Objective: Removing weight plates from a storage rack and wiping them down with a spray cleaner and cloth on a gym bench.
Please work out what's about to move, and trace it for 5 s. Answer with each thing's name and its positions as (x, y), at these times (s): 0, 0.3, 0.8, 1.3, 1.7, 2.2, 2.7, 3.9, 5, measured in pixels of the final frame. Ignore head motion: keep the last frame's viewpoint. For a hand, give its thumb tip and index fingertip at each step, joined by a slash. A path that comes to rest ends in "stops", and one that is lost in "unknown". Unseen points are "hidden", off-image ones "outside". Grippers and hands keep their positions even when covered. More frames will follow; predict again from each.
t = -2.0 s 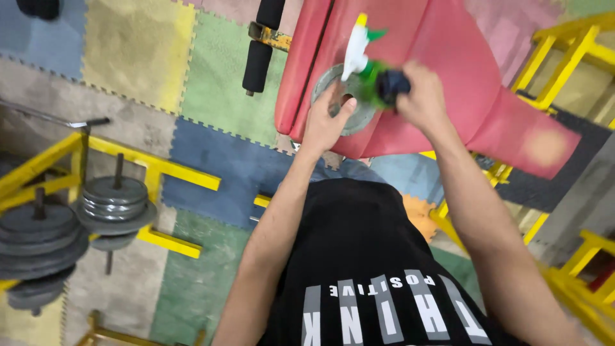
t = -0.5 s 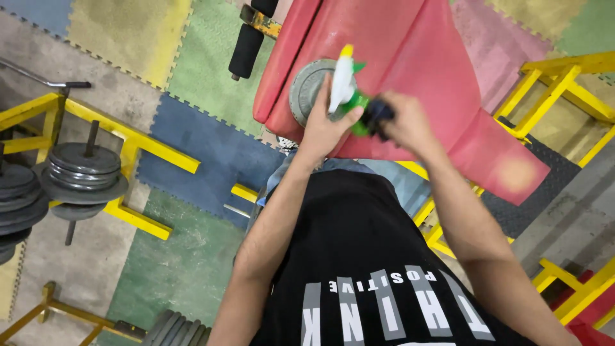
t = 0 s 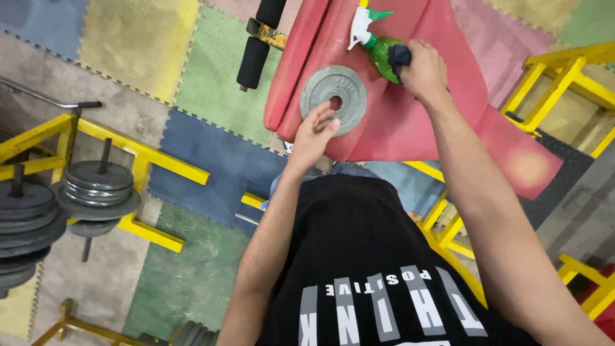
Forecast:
dark blue cloth: (400, 60) (338, 71) (329, 88) (317, 112) (348, 97) (349, 92) (326, 91) (315, 90) (346, 75)
left hand: (337, 125)/(329, 103) (309, 107)/(298, 89) (291, 98)/(288, 86) (293, 99)/(292, 87) (289, 105)/(288, 93) (291, 110)/(290, 96) (285, 106)/(282, 94) (281, 112)/(277, 98) (310, 111)/(304, 96)
right hand: (406, 66)/(407, 51) (348, 85)/(346, 56) (310, 102)/(321, 72) (298, 138)/(301, 98) (342, 122)/(342, 85) (327, 99)/(357, 78) (310, 107)/(323, 77) (293, 122)/(293, 90) (321, 91)/(321, 65)

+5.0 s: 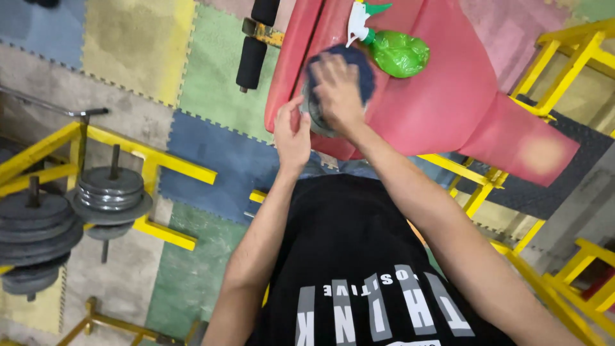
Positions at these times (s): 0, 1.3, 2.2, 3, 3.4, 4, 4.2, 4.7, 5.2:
dark blue cloth: (342, 73) (391, 116) (311, 107) (315, 103) (340, 120) (361, 101) (310, 107) (314, 114) (333, 70)
gray weight plate: (335, 99) (360, 101) (322, 104) stops
left hand: (306, 114)/(300, 99) (377, 134)/(350, 104) (281, 101)/(263, 96) (287, 112)/(275, 102) (293, 115)/(280, 101) (294, 121)/(283, 105) (291, 119)/(279, 104) (294, 120)/(284, 105) (298, 118)/(290, 102)
right hand: (317, 91)/(316, 64) (400, 103)/(397, 90) (306, 138)/(289, 118) (304, 125)/(294, 100) (327, 129)/(316, 111) (344, 125)/(333, 119) (316, 139)/(294, 128) (307, 148)/(293, 125) (323, 88)/(310, 66)

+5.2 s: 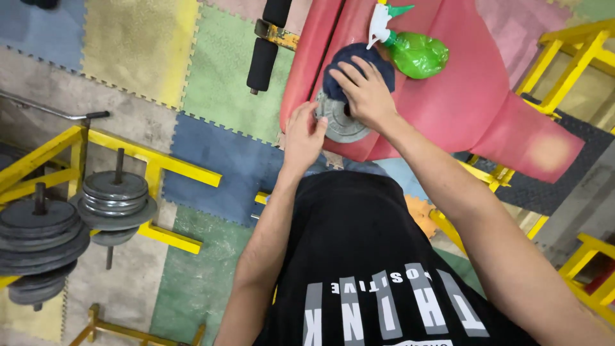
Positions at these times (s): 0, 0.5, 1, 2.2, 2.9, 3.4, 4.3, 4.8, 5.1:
dark blue cloth: (359, 71) (369, 84) (372, 92) (384, 105) (370, 163) (368, 281) outside outside outside
gray weight plate: (349, 107) (349, 107) (349, 107) (356, 105) (328, 183) (346, 299) outside outside outside
left hand: (324, 120)/(315, 104) (325, 118)/(319, 101) (317, 118)/(304, 90) (339, 109)/(322, 105) (317, 203)/(306, 201) (347, 329)/(338, 323) outside outside outside
right hand: (348, 89)/(337, 68) (365, 83)/(365, 65) (367, 90)/(378, 74) (386, 109)/(382, 86) (342, 165)/(338, 158) (352, 295)/(342, 285) outside outside outside

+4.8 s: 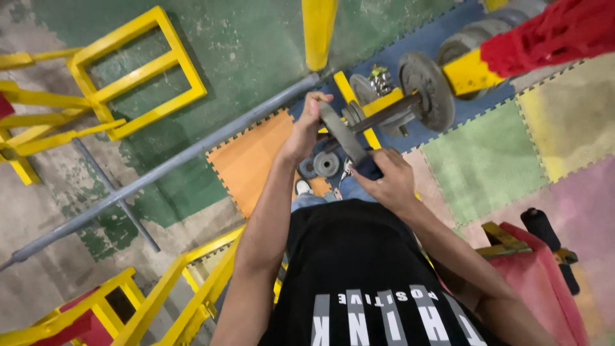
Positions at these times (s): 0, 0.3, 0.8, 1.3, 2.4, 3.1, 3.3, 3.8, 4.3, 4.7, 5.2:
dark blue cloth: (369, 168) (401, 157) (432, 147) (397, 166) (333, 153) (344, 157) (342, 159) (323, 166) (333, 206) (384, 235) (465, 296)
gray weight plate: (343, 134) (377, 118) (426, 96) (423, 90) stops
gray weight plate: (327, 164) (327, 164) (327, 164) (327, 164) (333, 159) (335, 161) (320, 159) (279, 157) (300, 179) (360, 194) (471, 250)
left hand: (313, 101)/(327, 100) (360, 83)/(357, 61) (425, 59)/(417, 22) (335, 84)/(337, 70) (320, 167)/(323, 169) (327, 165)/(322, 165) (322, 164)/(315, 163) (269, 170)/(263, 167) (276, 197)/(274, 181) (338, 208)/(339, 192) (464, 258)/(458, 240)
right hand: (353, 171)/(367, 157) (379, 155)/(402, 146) (414, 135)/(434, 144) (385, 155)/(394, 148) (336, 155)/(331, 146) (344, 160)/(340, 152) (341, 161)/(337, 153) (317, 151)/(321, 146) (326, 180)/(324, 178) (386, 213)/(381, 213) (486, 277)/(476, 277)

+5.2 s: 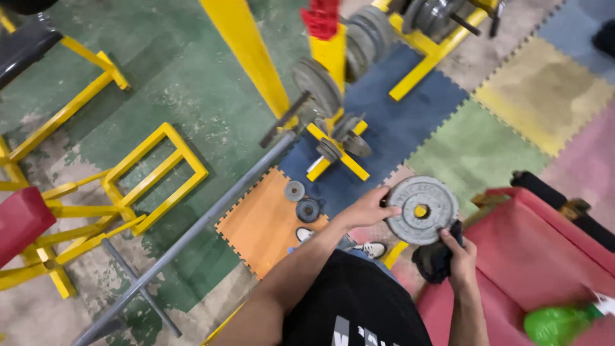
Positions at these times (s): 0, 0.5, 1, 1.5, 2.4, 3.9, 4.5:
green spray bottle: (562, 324) (562, 324) (562, 324) (562, 324) (521, 262) (574, 331) (583, 327)
dark blue cloth: (435, 258) (501, 311) (515, 298) (520, 293) (534, 293) outside (608, 258)
gray weight plate: (421, 210) (509, 262) (553, 266) (555, 260) stops
left hand: (401, 210)/(395, 199) (502, 256)/(514, 238) (565, 250)/(571, 244) (565, 239)/(585, 237) outside/(614, 276) (551, 310)/(549, 292) (571, 238)/(576, 233)
right hand: (444, 231)/(439, 236) (516, 297)/(508, 298) (543, 292)/(530, 291) (543, 289)/(532, 291) (544, 287)/(551, 277) outside (589, 247)/outside

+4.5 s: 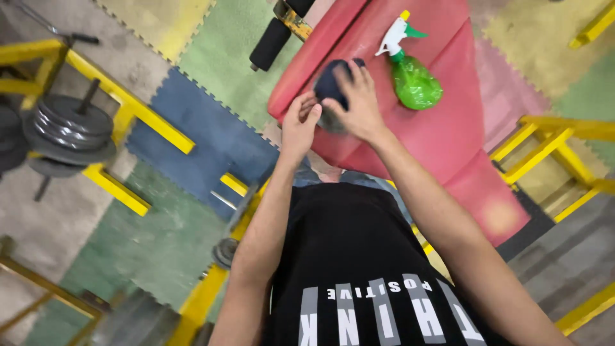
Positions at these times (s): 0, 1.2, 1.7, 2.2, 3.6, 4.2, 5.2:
dark blue cloth: (336, 83) (329, 82) (335, 84) (355, 93) (355, 121) (357, 107) (380, 128)
gray weight plate: (341, 100) (341, 100) (341, 100) (341, 100) (341, 100) (345, 103) (359, 103)
left hand: (318, 107)/(313, 93) (300, 87)/(302, 75) (313, 97)/(311, 83) (319, 105)/(316, 88) (301, 97)/(301, 81) (324, 125)/(331, 98) (363, 109)/(357, 101)
right hand: (326, 100)/(341, 66) (316, 84)/(327, 58) (326, 83)/(329, 53) (347, 96)/(351, 73) (349, 131)/(350, 107) (355, 108)/(367, 83) (394, 119)/(396, 118)

